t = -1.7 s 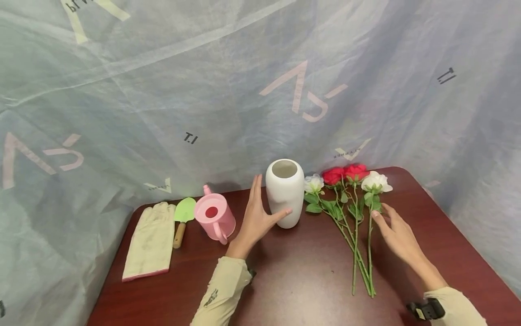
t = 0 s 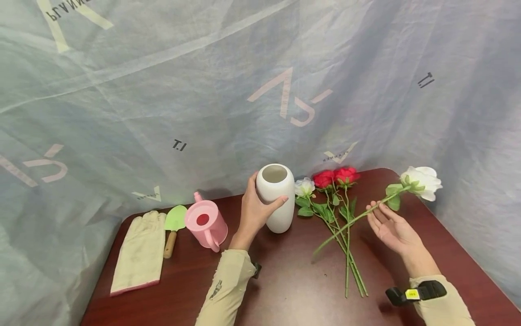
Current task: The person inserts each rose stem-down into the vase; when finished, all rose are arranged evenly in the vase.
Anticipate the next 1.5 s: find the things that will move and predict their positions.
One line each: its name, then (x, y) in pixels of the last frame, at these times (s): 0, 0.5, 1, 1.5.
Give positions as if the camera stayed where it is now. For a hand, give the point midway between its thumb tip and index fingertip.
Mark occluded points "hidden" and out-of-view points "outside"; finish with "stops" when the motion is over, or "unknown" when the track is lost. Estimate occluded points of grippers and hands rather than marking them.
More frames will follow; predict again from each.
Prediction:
cream white rose: (420, 184) (431, 170) (453, 146) (434, 118)
right hand: (383, 205) (389, 184) (390, 152) (367, 135)

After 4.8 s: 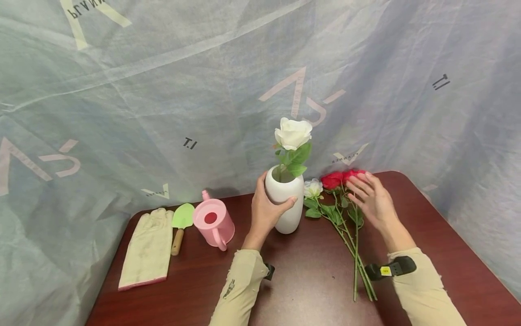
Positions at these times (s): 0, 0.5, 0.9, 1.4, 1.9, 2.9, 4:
red rose: (353, 176) (353, 176) (353, 176) (358, 179) (362, 175) (454, 147) (482, 110)
right hand: (364, 175) (381, 207) (373, 220) (370, 223) (375, 220) (390, 193) (367, 151)

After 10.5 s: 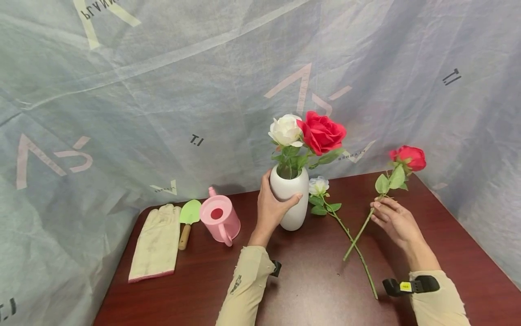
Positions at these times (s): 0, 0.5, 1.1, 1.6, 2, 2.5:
red rose: (408, 159) (436, 167) (444, 179) (435, 168) (444, 159) (453, 149)
right hand: (380, 203) (392, 193) (394, 184) (383, 169) (378, 158) (371, 151)

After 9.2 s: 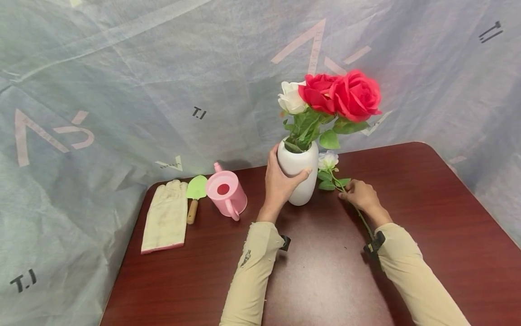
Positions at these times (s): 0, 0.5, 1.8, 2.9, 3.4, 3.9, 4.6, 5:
bluish white rose: (328, 161) (331, 156) (499, 136) (518, 153) (491, 149) (425, 109) (367, 124) (366, 125)
right hand: (347, 192) (353, 188) (422, 154) (414, 147) (369, 146) (338, 137) (315, 150) (338, 152)

